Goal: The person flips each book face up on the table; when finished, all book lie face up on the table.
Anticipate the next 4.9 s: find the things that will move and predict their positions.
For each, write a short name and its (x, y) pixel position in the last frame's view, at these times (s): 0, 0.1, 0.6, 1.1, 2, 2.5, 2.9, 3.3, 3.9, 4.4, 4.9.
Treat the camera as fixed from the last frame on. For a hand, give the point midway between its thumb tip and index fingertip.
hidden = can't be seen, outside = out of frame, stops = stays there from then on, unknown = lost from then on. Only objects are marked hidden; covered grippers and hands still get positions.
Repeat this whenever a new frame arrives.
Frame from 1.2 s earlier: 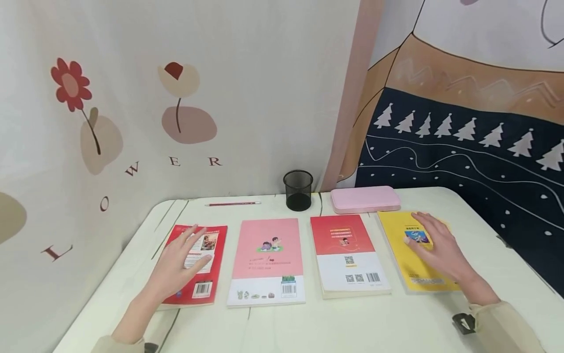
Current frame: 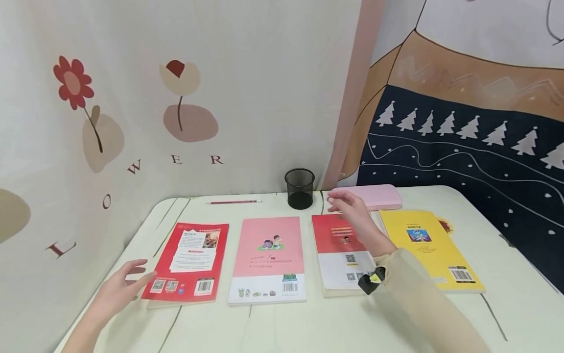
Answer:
red storybook with colorful illustrated front: (191, 260) (191, 260) (191, 260) (191, 260) (191, 260) (191, 260) (191, 262) (191, 263) (191, 262) (193, 260) (202, 252)
left hand: (142, 269) (142, 269) (142, 278) (140, 285) (145, 290) (146, 295) (147, 297) (147, 297) (149, 298) (149, 293) (151, 286)
right hand: (323, 196) (315, 196) (276, 200) (237, 208) (210, 228) (208, 228) (212, 228) (214, 226) (215, 225) (219, 224) (230, 219)

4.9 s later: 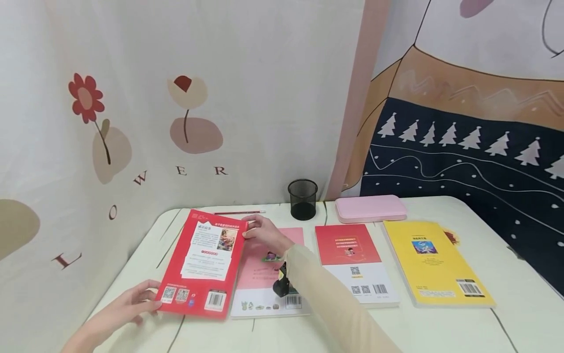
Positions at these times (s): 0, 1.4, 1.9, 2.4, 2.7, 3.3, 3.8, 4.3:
red storybook with colorful illustrated front: (205, 262) (220, 248) (219, 247) (218, 245) (217, 245) (218, 242) stops
left hand: (154, 296) (171, 278) (170, 278) (169, 281) (170, 283) (171, 278) stops
right hand: (234, 229) (249, 209) (248, 205) (249, 204) (249, 203) (253, 200) stops

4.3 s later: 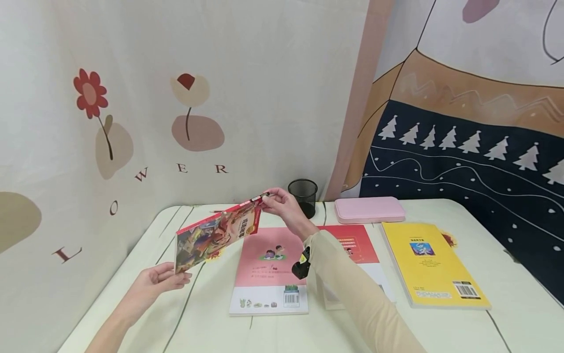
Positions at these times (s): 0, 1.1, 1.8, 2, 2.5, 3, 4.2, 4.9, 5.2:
red storybook with colorful illustrated front: (220, 235) (222, 234) (221, 231) (218, 229) (218, 233) (220, 244) (219, 257) (215, 255) (207, 258)
left hand: (175, 274) (171, 267) (170, 264) (167, 263) (168, 266) (160, 257) (162, 265) (159, 278) (156, 281)
right hand: (255, 197) (258, 204) (255, 221) (252, 231) (255, 241) (256, 240) (256, 226) (247, 225) (237, 226)

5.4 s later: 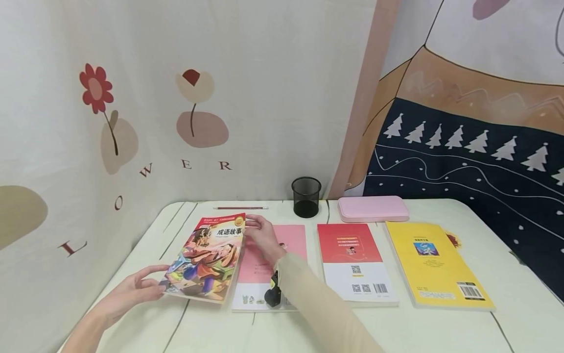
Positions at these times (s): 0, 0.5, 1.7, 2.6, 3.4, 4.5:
red storybook with colorful illustrated front: (207, 256) (201, 261) (195, 264) stops
left hand: (157, 278) (153, 284) (154, 287) (218, 259) (243, 279) (231, 291)
right hand: (236, 225) (226, 233) (229, 225) (271, 213) (299, 217) (295, 223)

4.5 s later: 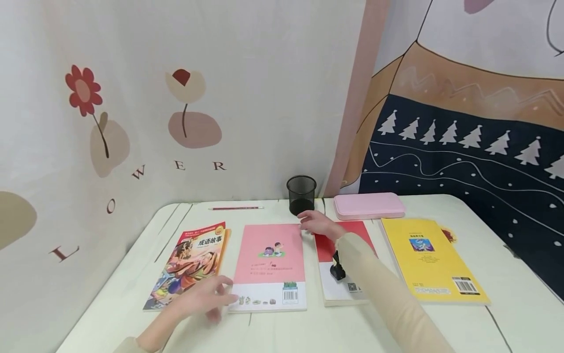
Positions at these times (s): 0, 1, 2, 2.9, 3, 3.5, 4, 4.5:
pink and white book with cartoon children: (269, 266) (269, 264) (270, 263) (271, 251) (272, 251) (275, 251) (278, 251) (279, 248)
left hand: (227, 292) (227, 295) (226, 293) (224, 285) (224, 285) (226, 277) (228, 279) (230, 280)
right hand: (291, 222) (293, 219) (294, 219) (301, 212) (302, 212) (305, 208) (306, 203) (305, 197)

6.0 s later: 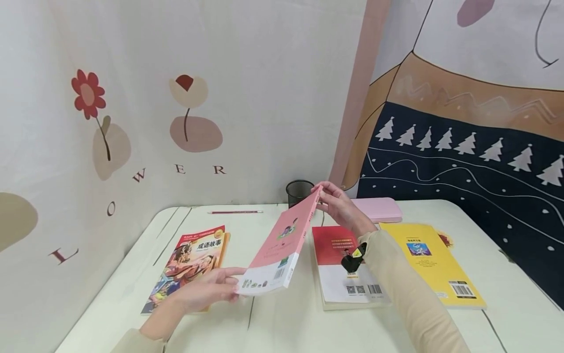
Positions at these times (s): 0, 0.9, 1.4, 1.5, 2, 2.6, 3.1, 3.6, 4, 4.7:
pink and white book with cartoon children: (282, 240) (282, 232) (283, 228) (283, 228) (282, 228) (276, 230) (268, 237) (266, 245) (263, 250) (260, 262)
left hand: (236, 283) (240, 275) (241, 275) (241, 276) (240, 277) (235, 282) (240, 298) (248, 308) (249, 314) (260, 322)
right hand: (309, 191) (315, 183) (315, 183) (315, 183) (313, 183) (308, 185) (293, 183) (279, 186) (272, 192) (260, 206)

